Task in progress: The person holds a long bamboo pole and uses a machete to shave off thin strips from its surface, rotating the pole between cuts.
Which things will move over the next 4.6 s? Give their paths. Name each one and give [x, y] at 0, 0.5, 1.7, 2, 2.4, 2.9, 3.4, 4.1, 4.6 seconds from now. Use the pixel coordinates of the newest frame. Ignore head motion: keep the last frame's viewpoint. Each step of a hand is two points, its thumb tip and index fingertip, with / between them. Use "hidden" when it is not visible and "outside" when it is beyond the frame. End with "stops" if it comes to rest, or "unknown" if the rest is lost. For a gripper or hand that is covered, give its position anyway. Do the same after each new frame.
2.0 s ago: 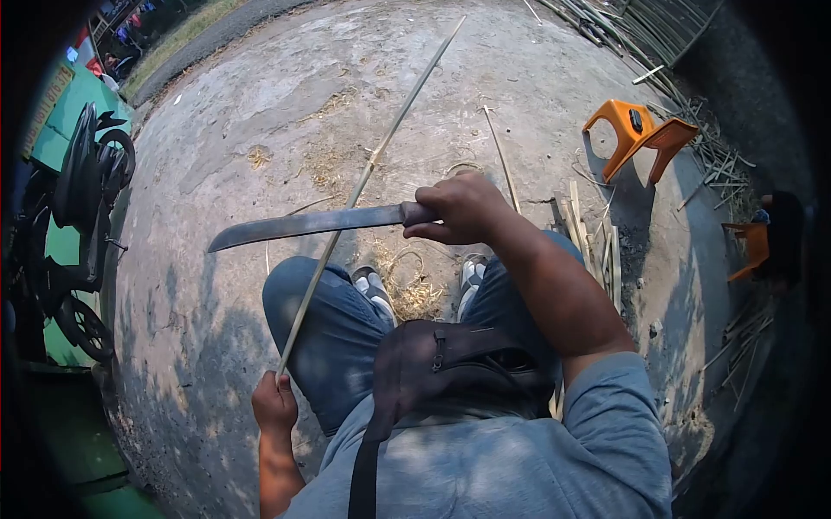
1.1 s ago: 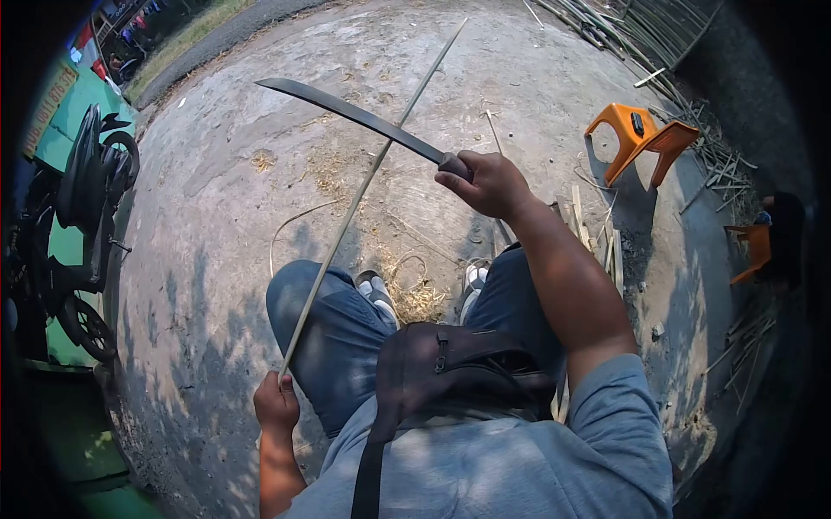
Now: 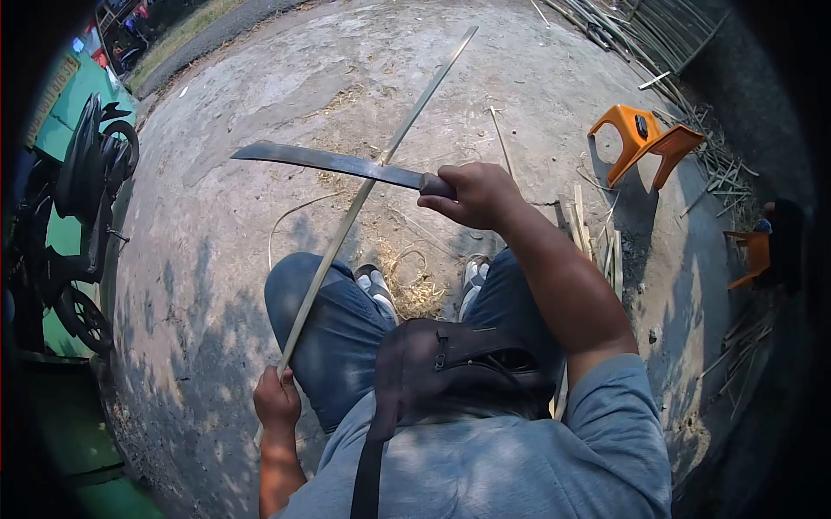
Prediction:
machete: [348, 165] [353, 151] [361, 132] [339, 185] [372, 124] [329, 229] [345, 177] [332, 230] [373, 132]
long thin bamboo pole: [366, 187] [367, 183] [370, 182] [369, 176] [370, 179] [362, 164] [369, 173] [366, 167] [364, 177]
right hand: [422, 203]/[449, 191] [427, 188]/[454, 181] [428, 180]/[454, 176] [416, 220]/[442, 202] [439, 173]/[461, 170] [413, 233]/[436, 211] [425, 214]/[450, 199] [410, 244]/[434, 221] [438, 185]/[461, 182]

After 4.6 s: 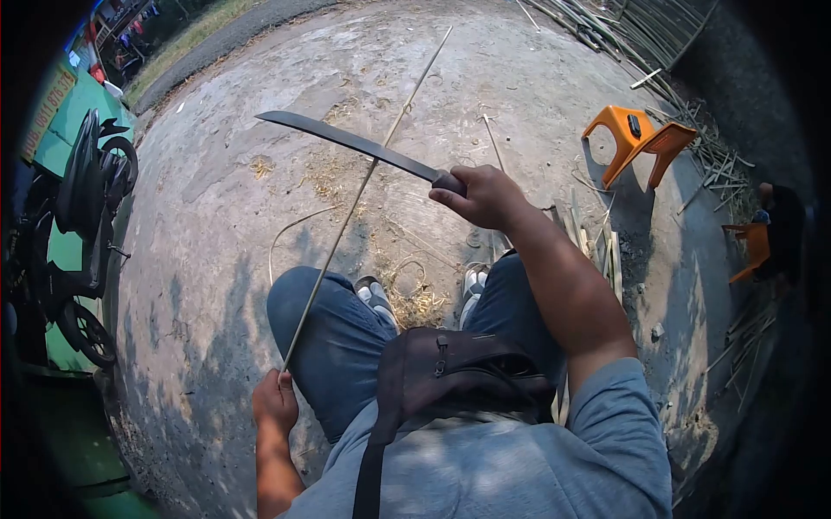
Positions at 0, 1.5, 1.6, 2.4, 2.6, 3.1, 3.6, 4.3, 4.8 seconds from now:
machete: [366, 147] [331, 225] [339, 210] [373, 115] [427, 80] [386, 98] [326, 242] [336, 219] [335, 195]
long thin bamboo pole: [360, 191] [373, 189] [375, 192] [367, 184] [373, 183] [362, 182] [362, 182] [375, 197] [377, 192]
right hand: [431, 196]/[454, 192] [411, 241]/[432, 220] [421, 226]/[442, 207] [447, 173]/[466, 171] [467, 152]/[478, 158] [448, 161]/[467, 166] [411, 253]/[435, 229] [421, 233]/[446, 216] [414, 231]/[440, 217]

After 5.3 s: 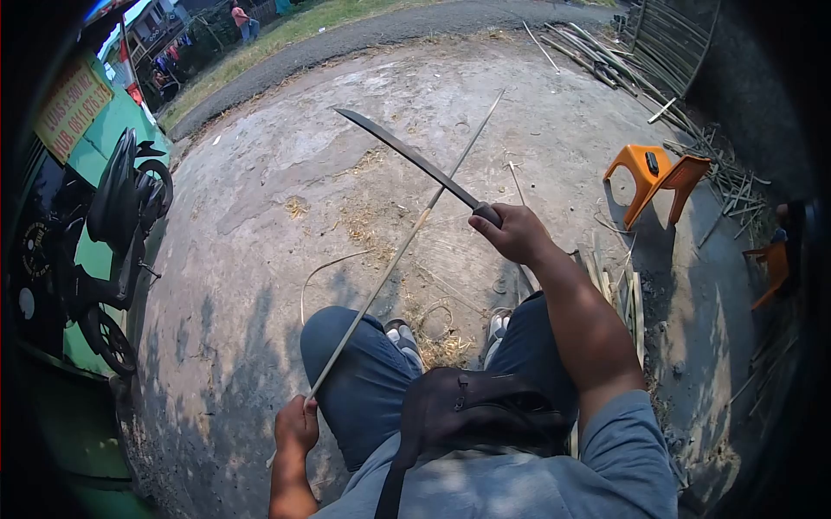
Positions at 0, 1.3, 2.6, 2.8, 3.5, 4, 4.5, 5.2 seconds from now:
machete: [423, 163] [411, 174] [406, 201] [375, 256] [411, 181] [391, 227] [406, 193] [368, 273]
long thin bamboo pole: [412, 234] [389, 226] [408, 250] [408, 237] [407, 234] stops
right hand: [469, 222]/[482, 226] [466, 229]/[480, 232] [453, 248]/[477, 246] [444, 280]/[469, 263] [474, 229]/[491, 227] [465, 250]/[489, 238] [468, 246]/[491, 242] [442, 288]/[466, 271]

